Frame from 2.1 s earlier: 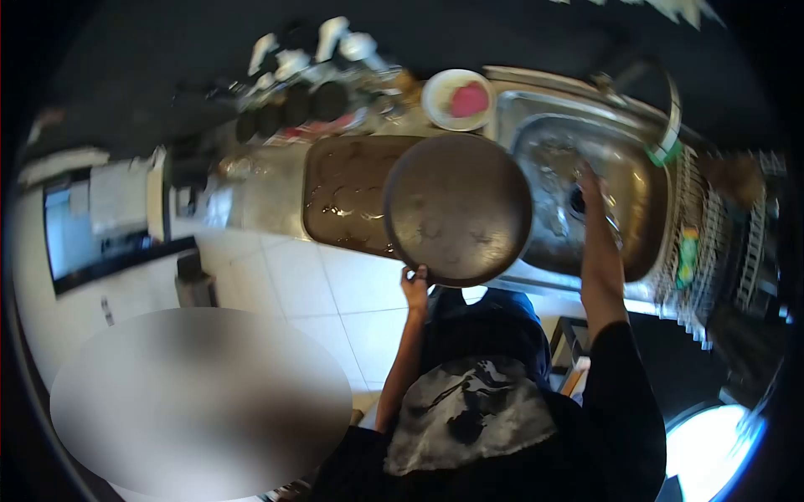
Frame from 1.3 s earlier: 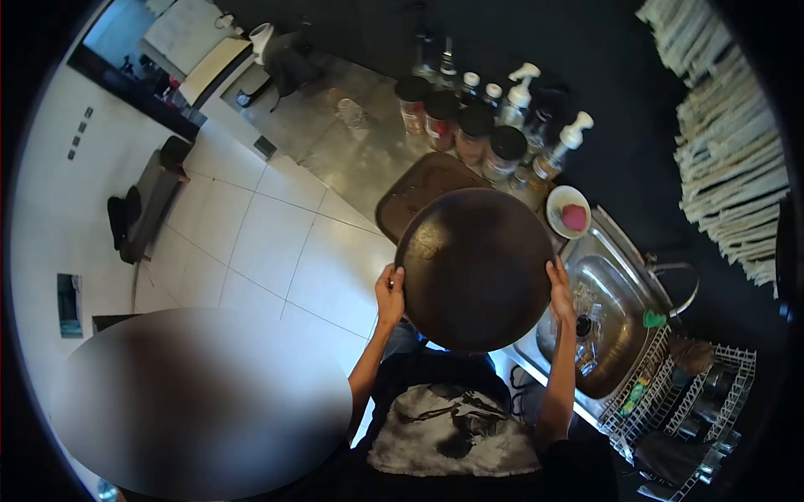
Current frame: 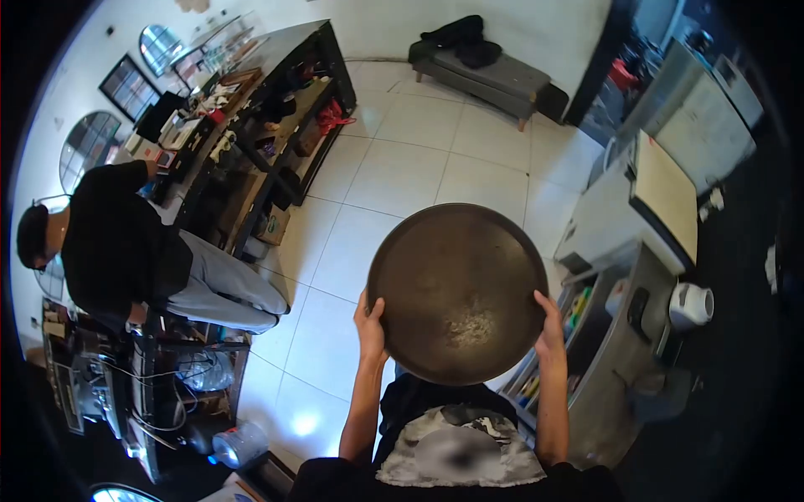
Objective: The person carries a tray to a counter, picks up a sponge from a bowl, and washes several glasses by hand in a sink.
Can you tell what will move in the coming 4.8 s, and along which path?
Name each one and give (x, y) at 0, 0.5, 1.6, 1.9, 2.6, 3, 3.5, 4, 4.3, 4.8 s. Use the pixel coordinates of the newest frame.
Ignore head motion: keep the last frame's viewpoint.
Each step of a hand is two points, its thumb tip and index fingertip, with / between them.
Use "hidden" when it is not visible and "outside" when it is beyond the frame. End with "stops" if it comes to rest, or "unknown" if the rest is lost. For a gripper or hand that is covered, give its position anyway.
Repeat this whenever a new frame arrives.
round dark brown tray: (457, 294) (371, 84) (299, 20) (290, 31) outside hidden hidden hidden hidden hidden
left hand: (382, 300)/(380, 283) (327, 129)/(336, 133) (279, 45)/(275, 48) (268, 52)/(263, 55) outside outside (499, 34)/(497, 36) (553, 176)/(550, 178) (571, 353)/(566, 354) outside
right hand: (539, 292)/(529, 283) (447, 107)/(440, 112) (324, 20)/(329, 19) (306, 26)/(310, 26) outside outside (495, 35)/(500, 38) (516, 191)/(522, 201) (535, 388)/(539, 397) outside

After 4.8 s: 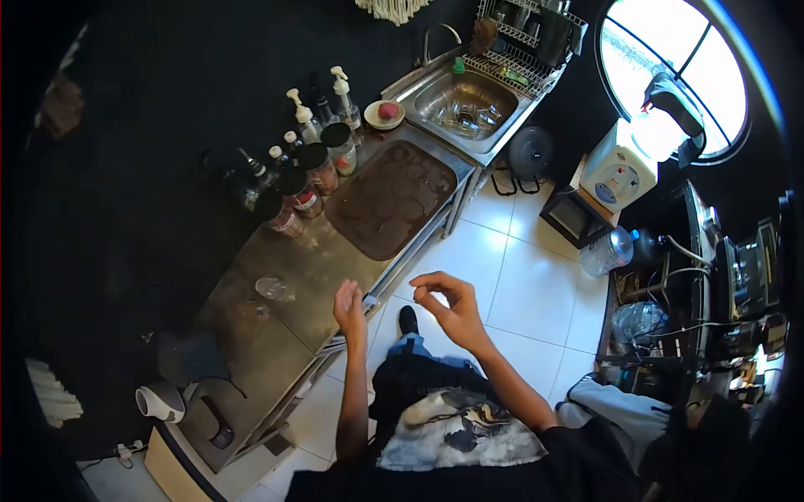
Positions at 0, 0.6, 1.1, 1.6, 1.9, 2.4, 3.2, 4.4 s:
pink sponge: (388, 110) (388, 110) (388, 110) (388, 110) (386, 112) (381, 113) (373, 110) (465, 72)
clear drinking glass: hidden hidden hidden hidden hidden hidden (462, 124) (459, 87)
rectangular brown tray: (391, 198) (405, 188) (408, 184) (406, 178) stops
left hand: (357, 290)/(347, 281) (376, 224)/(362, 227) (382, 208)/(361, 217) (402, 194)/(383, 197) (442, 174)/(429, 172) (473, 122)/(466, 121) (472, 119)/(452, 129) (458, 83)/(446, 89)
right hand: (418, 295)/(413, 286) (516, 137)/(512, 135) (501, 107)/(494, 104) (449, 125)/(442, 117) (393, 119)/(383, 110) (383, 114)/(380, 114) (381, 110)/(373, 109) (467, 71)/(463, 70)

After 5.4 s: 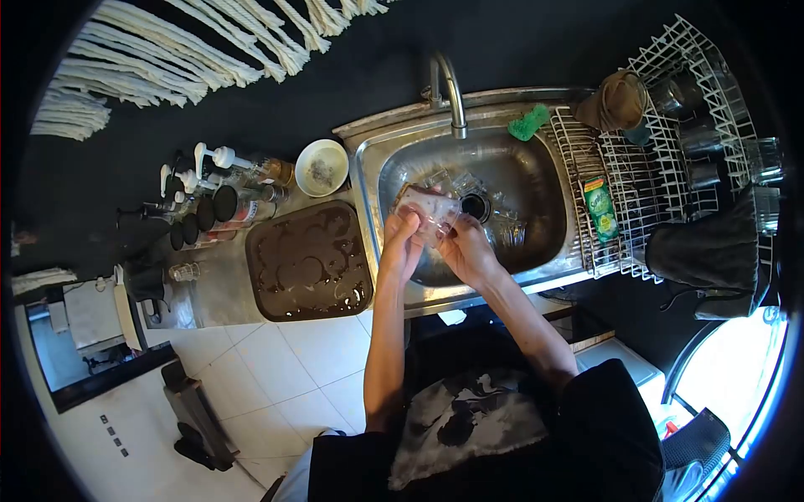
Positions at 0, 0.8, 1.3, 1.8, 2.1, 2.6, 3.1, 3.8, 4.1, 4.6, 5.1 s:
pink sponge: (427, 213) (443, 216) (457, 214) (446, 207) (470, 182) (441, 195) (404, 260) (448, 193) (433, 235) (450, 234) (462, 230)
clear drinking glass: (425, 213) (433, 216) (429, 230) (433, 230) (448, 210) (428, 226) (432, 225) (437, 224) (421, 222) (446, 223) (447, 233)
left hand: (414, 213)/(428, 202) (440, 235)/(436, 208) (428, 224)/(425, 204) (401, 204)/(433, 202) (406, 239)/(399, 234) (407, 206)/(441, 201) (380, 229)/(399, 200) (392, 206)/(430, 194) (372, 206)/(408, 207) (404, 194)/(425, 195) (461, 250)/(448, 209)
right hand: (444, 212)/(433, 207) (460, 201)/(438, 201) (440, 219)/(437, 220) (431, 244)/(437, 224) (442, 211)/(458, 199) (416, 215)/(431, 194) (388, 267)/(385, 239) (426, 189)/(449, 173) (426, 250)/(428, 228) (451, 214)/(439, 209) (450, 199)/(445, 210)

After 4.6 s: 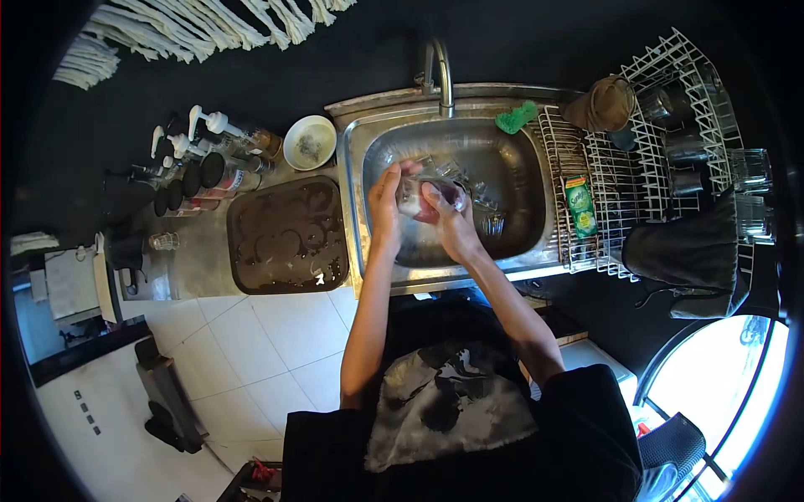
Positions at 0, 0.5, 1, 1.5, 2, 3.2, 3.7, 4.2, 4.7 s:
pink sponge: (430, 205) (442, 203) (429, 186) (408, 207) (403, 199) (410, 202) (410, 200) (405, 206) (396, 196)
clear drinking glass: (427, 197) (427, 206) (417, 197) (407, 204) (410, 199) (407, 202) (408, 193) (405, 199) (399, 203)
left hand: (389, 165)/(409, 169) (439, 224)/(430, 182) (431, 200)/(426, 182) (383, 186)/(393, 184) (379, 185)/(397, 171) (386, 193)/(399, 176) (397, 179)/(404, 171) (390, 186)/(398, 169) (394, 196)/(399, 171)
right hand: (433, 187)/(421, 183) (433, 174)/(427, 185) (420, 181)/(420, 175) (416, 188)/(407, 194) (411, 209)/(400, 198) (420, 211)/(404, 204) (405, 216)/(402, 207) (407, 224)/(399, 218) (433, 215)/(408, 199)

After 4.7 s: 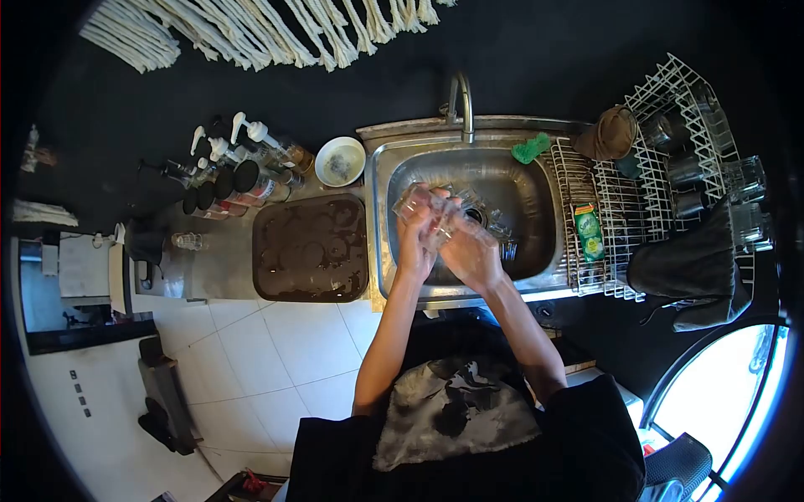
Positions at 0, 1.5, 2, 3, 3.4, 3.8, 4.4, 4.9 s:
pink sponge: (423, 205) (434, 177) (451, 158) (416, 204) (446, 172) (474, 200) (453, 202) (436, 192)
clear drinking glass: (425, 213) (431, 202) (454, 186) (442, 203) (437, 210) (425, 193) (441, 197) (422, 188)
left hand: (421, 206)/(425, 186) (455, 211)/(431, 187) (481, 226)/(463, 199) (461, 231)/(453, 208) (463, 212)/(464, 202) (407, 177)/(435, 172) (423, 183)/(446, 172) (412, 167)/(426, 163)
right hand: (454, 222)/(433, 208) (405, 180)/(416, 183) (415, 152)/(418, 160) (412, 211)/(404, 187) (440, 179)/(438, 153) (452, 203)/(466, 183) (447, 214)/(437, 192) (436, 208)/(426, 197)

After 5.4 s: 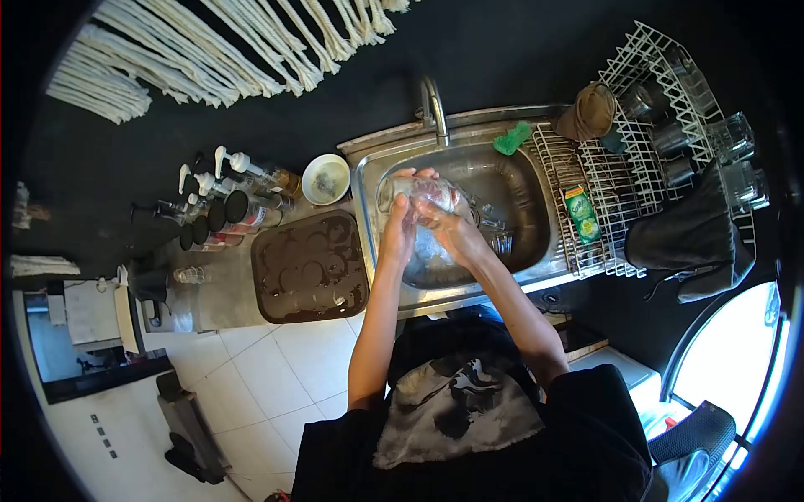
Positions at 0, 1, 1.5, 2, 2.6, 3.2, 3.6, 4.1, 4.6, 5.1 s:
pink sponge: (433, 201) (435, 202) (430, 217) (454, 203) (480, 187) (444, 241) (442, 236) (443, 236) (459, 232) (473, 229)
clear drinking glass: (415, 196) (419, 207) (422, 221) (416, 228) (426, 230) (440, 253) (432, 255) (424, 246) (431, 247) (441, 245)
left hand: (398, 192)/(412, 173) (435, 216)/(423, 194) (448, 236)/(427, 207) (439, 247)/(426, 233) (440, 236)/(441, 226) (462, 265)/(447, 245) (451, 251)/(441, 239) (433, 229)/(432, 226) (451, 250)/(438, 225) (458, 258)/(445, 230)
right hand: (424, 202)/(419, 187) (439, 184)/(430, 187) (439, 209)/(429, 206) (423, 234)/(417, 220) (465, 180)/(466, 184) (425, 239)/(436, 248) (432, 231)/(439, 240) (434, 220)/(431, 230) (441, 218)/(439, 229) (462, 216)/(462, 226)

